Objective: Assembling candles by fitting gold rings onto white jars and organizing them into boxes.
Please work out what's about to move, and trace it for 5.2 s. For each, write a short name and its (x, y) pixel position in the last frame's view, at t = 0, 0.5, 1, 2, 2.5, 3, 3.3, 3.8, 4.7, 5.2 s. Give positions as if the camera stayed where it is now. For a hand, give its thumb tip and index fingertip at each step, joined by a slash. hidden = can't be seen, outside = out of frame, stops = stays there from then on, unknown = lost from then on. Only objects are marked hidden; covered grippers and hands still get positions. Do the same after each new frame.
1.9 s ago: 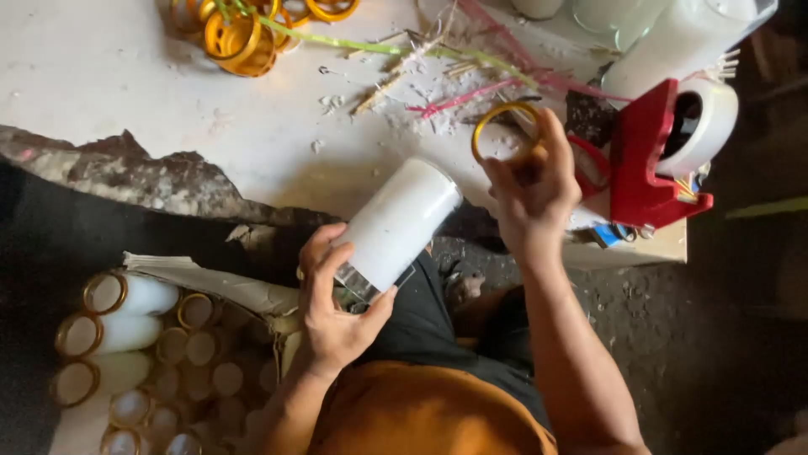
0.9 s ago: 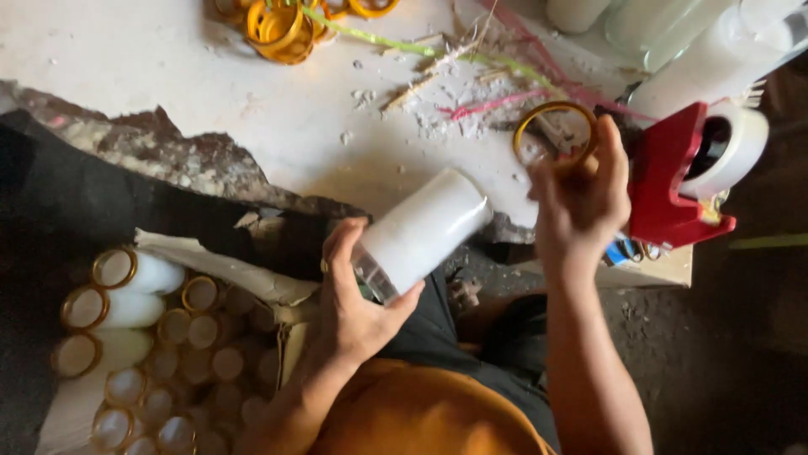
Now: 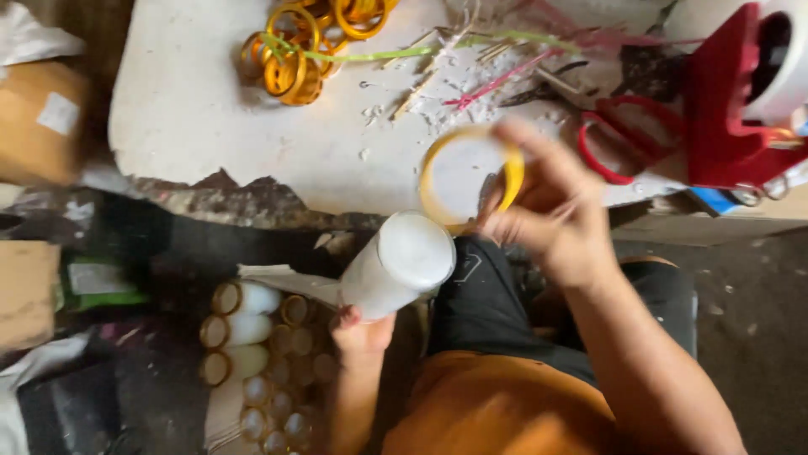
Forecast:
white candle in glass jar: (398, 265) (416, 253) (471, 124) (497, 116) (486, 121) (482, 132) (485, 120) (487, 114) stops
gold ring: (471, 178) (526, 138) (621, 138) (600, 71) (503, 88) (488, 92) (487, 84) (491, 77) (493, 84) (493, 84)
left hand: (364, 308)/(357, 265) (372, 302)/(371, 248) (490, 178)/(460, 46) (522, 172)/(449, 75) (521, 149)/(466, 54) (482, 151)/(473, 48) (490, 155)/(449, 41) (485, 130)/(472, 26) (660, 249)/(669, 228) (740, 140)/(791, 177)
right hand: (483, 229)/(502, 130) (516, 187)/(551, 110) (658, 120)/(671, 79) (611, 52)/(613, 11) (514, 53)/(501, 36) (540, 100)/(528, 64) (545, 107)/(546, 31) (525, 107)/(538, 50) outside outside

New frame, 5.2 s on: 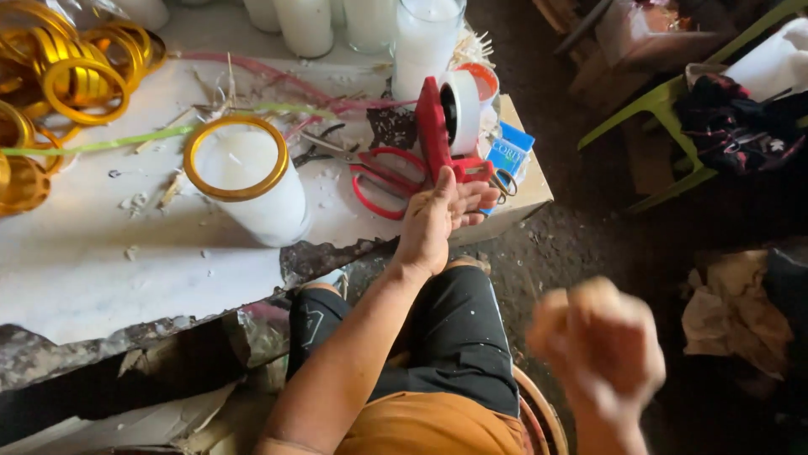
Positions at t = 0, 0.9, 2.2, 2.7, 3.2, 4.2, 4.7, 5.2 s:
gold ring: (236, 158) (236, 158) (242, 149) (234, 155) (219, 163) (241, 164) (245, 166) (233, 165)
left hand: (446, 168)/(488, 186) (298, 247)/(299, 243) (307, 167)/(177, 125) (285, 198)/(189, 123) (276, 210)/(168, 126) (246, 228)/(180, 113) (281, 216)/(205, 127) (274, 228)/(183, 140)
right hand: (564, 336)/(584, 322) (471, 248)/(489, 238) (368, 225)/(363, 218) (302, 130)/(297, 121) (244, 209)/(235, 195) (285, 163)/(270, 123) (276, 128)/(251, 114) (276, 120)/(259, 124)

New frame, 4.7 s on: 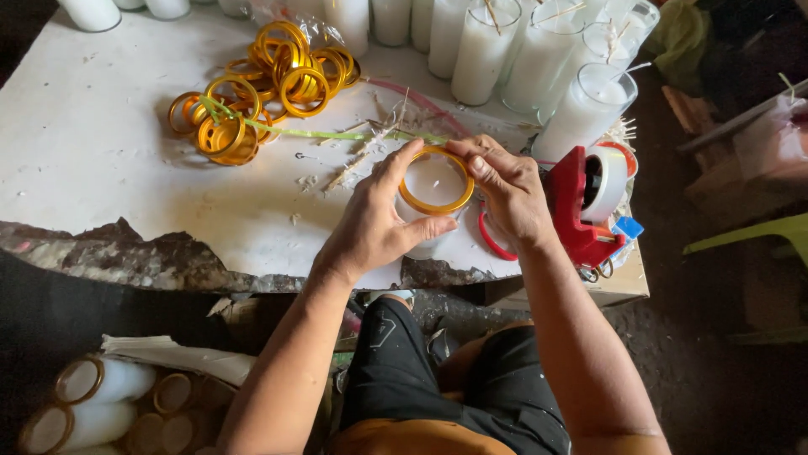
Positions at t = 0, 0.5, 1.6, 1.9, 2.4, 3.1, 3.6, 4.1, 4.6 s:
left hand: (452, 228)/(420, 144) (449, 235)/(401, 149) (623, 273)/(632, 271) (590, 234)/(626, 263) (613, 254)/(622, 270) (381, 221)/(378, 213) (387, 167)/(378, 159) (458, 216)/(381, 152) (454, 232)/(420, 156)
right hand: (471, 158)/(451, 142) (475, 152)/(456, 152) (642, 240)/(686, 203) (695, 450)/(735, 441) (585, 381)/(604, 357) (534, 268)/(551, 261) (524, 249)/(523, 243) (487, 297)/(487, 282) (503, 190)/(512, 188)

